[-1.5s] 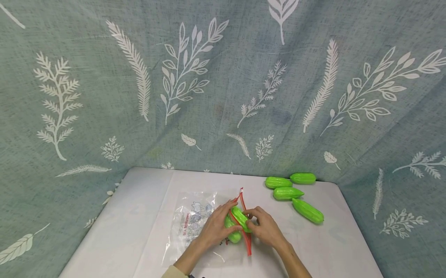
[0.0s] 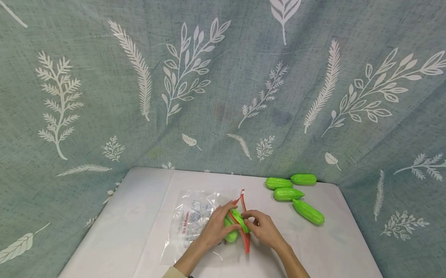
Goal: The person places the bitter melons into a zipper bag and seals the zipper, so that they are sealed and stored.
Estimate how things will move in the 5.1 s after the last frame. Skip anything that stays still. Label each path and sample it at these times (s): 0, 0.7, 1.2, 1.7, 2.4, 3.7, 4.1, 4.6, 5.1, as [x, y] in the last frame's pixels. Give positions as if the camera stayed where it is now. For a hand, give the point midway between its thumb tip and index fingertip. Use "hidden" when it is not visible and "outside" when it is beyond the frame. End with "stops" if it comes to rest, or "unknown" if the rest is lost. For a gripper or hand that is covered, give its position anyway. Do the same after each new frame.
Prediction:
green bitter melon: [238, 221] [236, 220] [235, 221] [234, 222] [227, 224] stops
right hand: [234, 217] [233, 217] [234, 215] [235, 214] [234, 214] [234, 213] [235, 213] [239, 212] [255, 207]

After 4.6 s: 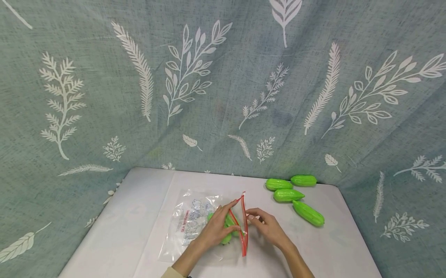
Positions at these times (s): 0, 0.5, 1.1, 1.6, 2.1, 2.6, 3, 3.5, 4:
right hand: [239, 213] [255, 208] [279, 206] [293, 207] [297, 210] [298, 212] [299, 213] [298, 211] [296, 210]

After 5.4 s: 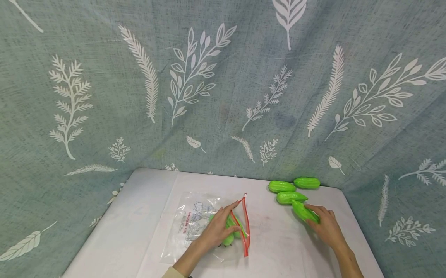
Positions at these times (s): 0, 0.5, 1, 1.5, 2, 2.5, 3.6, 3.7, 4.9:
green bitter melon: [307, 214] [306, 213] [305, 214] [304, 214] [302, 214] [299, 215] [293, 215] [293, 215] [288, 215]
right hand: [297, 212] [297, 212] [296, 212] [294, 212] [292, 212] [290, 213] [283, 212] [283, 212] [277, 212]

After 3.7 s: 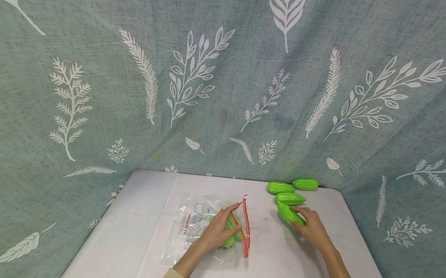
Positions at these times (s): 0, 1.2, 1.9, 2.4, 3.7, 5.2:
green bitter melon: [291, 216] [286, 216] [282, 215] [280, 216] [274, 219] [265, 218]
right hand: [281, 213] [276, 213] [272, 214] [271, 215] [267, 219] [258, 219]

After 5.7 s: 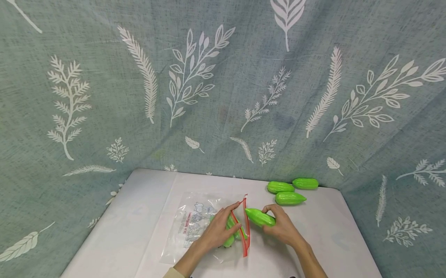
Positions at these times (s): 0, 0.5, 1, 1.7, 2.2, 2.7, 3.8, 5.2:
green bitter melon: [261, 219] [259, 218] [253, 221] [247, 222] [243, 222] [241, 222] [237, 221] [232, 219]
right hand: [254, 219] [252, 218] [245, 219] [238, 219] [236, 218] [235, 220] stops

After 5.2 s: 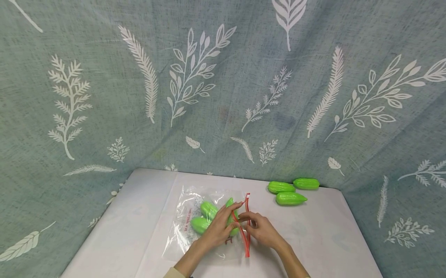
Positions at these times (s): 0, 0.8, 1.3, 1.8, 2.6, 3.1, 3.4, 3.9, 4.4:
right hand: [232, 221] [233, 221] [234, 220] [243, 216] [270, 203] [278, 198] stops

